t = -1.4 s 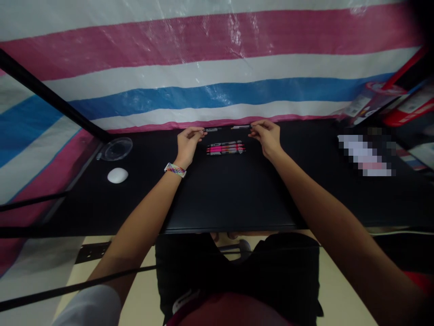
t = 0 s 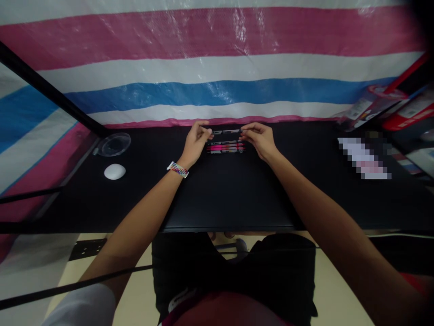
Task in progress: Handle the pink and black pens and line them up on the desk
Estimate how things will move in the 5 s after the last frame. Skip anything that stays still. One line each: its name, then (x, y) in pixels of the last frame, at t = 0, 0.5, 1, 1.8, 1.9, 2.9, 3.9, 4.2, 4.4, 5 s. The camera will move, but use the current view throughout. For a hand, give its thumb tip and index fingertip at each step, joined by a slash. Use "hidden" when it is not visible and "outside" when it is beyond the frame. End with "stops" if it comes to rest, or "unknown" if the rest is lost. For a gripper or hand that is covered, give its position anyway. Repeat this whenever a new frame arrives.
left hand: (214, 131)/(209, 125) (215, 132)/(208, 120) (212, 128)/(211, 140) (212, 129)/(211, 129) (212, 128)/(211, 128) (212, 125)/(210, 141) (217, 132)/(214, 130) (212, 125)/(212, 139) (215, 128)/(214, 135) (214, 130)/(214, 128)
right hand: (242, 131)/(243, 130) (241, 131)/(243, 130) (242, 131)/(243, 129) (248, 124)/(238, 123) (248, 125)/(237, 122) (239, 126)/(238, 125) stops

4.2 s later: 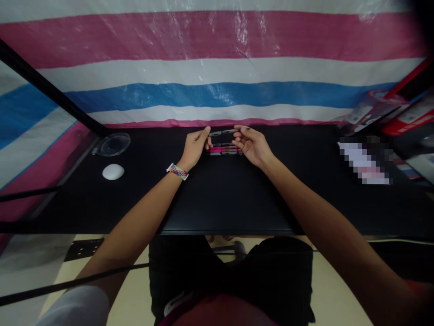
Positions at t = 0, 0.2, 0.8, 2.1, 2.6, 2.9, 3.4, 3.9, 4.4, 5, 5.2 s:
left hand: (212, 126)/(212, 141) (216, 130)/(214, 136) (214, 132)/(214, 130) (218, 134)/(215, 133) (214, 129)/(213, 137) (217, 135)/(215, 131) (211, 128)/(214, 128) (212, 127)/(212, 140) (215, 133)/(214, 132) (210, 138)/(214, 135) (209, 138)/(214, 137)
right hand: (240, 127)/(238, 127) (242, 127)/(238, 126) (243, 128)/(238, 125) (242, 124)/(240, 126) (243, 125)/(240, 125) (243, 124)/(240, 126) (242, 125)/(238, 126) (241, 125)/(238, 125) (241, 125)/(238, 125) (241, 138)/(234, 136) (242, 139)/(233, 138)

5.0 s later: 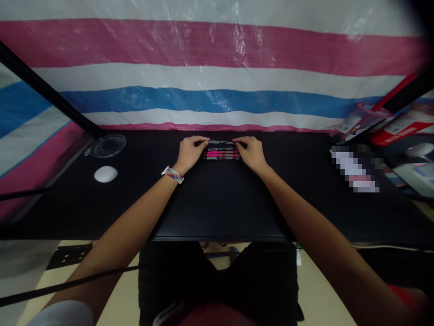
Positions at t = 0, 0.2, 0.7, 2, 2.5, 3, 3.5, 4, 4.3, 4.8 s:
black pen: (220, 158) (220, 158) (220, 158) hidden hidden (222, 148) (224, 141) (226, 141) (223, 143) (225, 140)
left hand: (207, 142)/(211, 140) (206, 143)/(211, 142) (205, 138)/(208, 135) (210, 139)/(212, 140) (216, 142)/(218, 149) (219, 148)/(223, 148) (212, 140)/(216, 139) (212, 141)/(216, 140) (210, 138)/(211, 149) (212, 141)/(213, 143)
right hand: (238, 144)/(230, 142) (238, 145)/(230, 144) (241, 138)/(235, 135) (217, 161)/(213, 164) (216, 164)/(211, 165) (222, 151)/(224, 149) (241, 139)/(235, 140) (238, 139)/(237, 139) (236, 142)/(235, 140) (239, 138)/(238, 137)

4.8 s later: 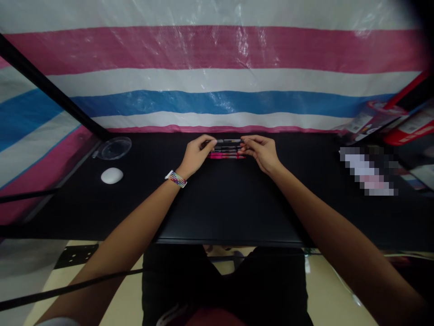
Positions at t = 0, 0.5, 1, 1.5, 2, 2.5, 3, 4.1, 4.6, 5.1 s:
black pen: (229, 141) (227, 141) (226, 140) (227, 140) (237, 137) (240, 136) (239, 137) (225, 142) (226, 141) (228, 138)
left hand: (216, 142)/(217, 144) (214, 141)/(215, 145) (215, 141)/(213, 140) (211, 138)/(212, 143) (208, 139)/(210, 136) (208, 138)/(208, 136) (209, 139)/(209, 137) (218, 145)/(211, 124) (212, 138)/(213, 145) (215, 140)/(214, 136)
right hand: (243, 139)/(242, 138) (243, 139)/(242, 139) (243, 138)/(243, 139) (244, 138)/(244, 139) (249, 137)/(250, 136) (253, 137)/(253, 135) (251, 138)/(251, 137) (242, 142)/(241, 139) (241, 142)/(240, 140) (251, 136)/(239, 134)

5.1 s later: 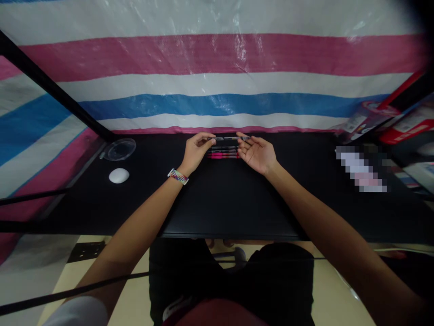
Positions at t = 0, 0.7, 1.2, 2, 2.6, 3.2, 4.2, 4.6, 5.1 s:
left hand: (215, 141)/(215, 137) (217, 141)/(216, 138) (218, 141)/(217, 139) (219, 142)/(217, 139) (218, 142)/(217, 139) (213, 139)/(212, 136) (211, 145)/(215, 144) (212, 140)/(212, 138) (210, 133)/(217, 135)
right hand: (250, 136)/(239, 134) (248, 137)/(241, 134) (249, 137)/(242, 134) (249, 137)/(245, 133) (249, 136)/(244, 134) (247, 133)/(245, 135) (243, 144)/(236, 143) (243, 142)/(237, 138) (240, 138)/(235, 132)

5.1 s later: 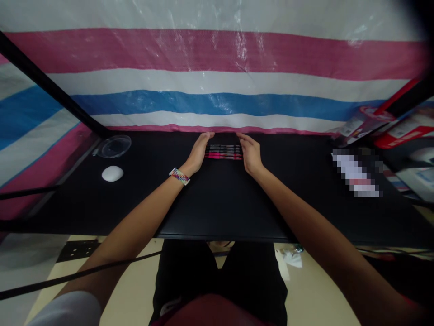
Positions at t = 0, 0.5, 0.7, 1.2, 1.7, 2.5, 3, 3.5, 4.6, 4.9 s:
pink pen: (224, 158) (226, 164) (226, 165) (221, 165) (218, 167) (224, 157) (226, 148) (225, 141) stops
left hand: (208, 133)/(216, 135) (213, 141)/(221, 144) (214, 141)/(220, 147) (213, 144)/(218, 149) (215, 145)/(222, 152) (224, 147)/(224, 154) (220, 143)/(220, 146) (216, 140)/(213, 139) stops
right hand: (238, 139)/(234, 132) (240, 147)/(233, 142) (238, 150)/(231, 144) (227, 160)/(222, 161) (222, 165)/(221, 171) (224, 160)/(224, 159) (235, 145)/(232, 144) (241, 138)/(238, 138) (239, 141)/(240, 139) (241, 140)/(241, 139)

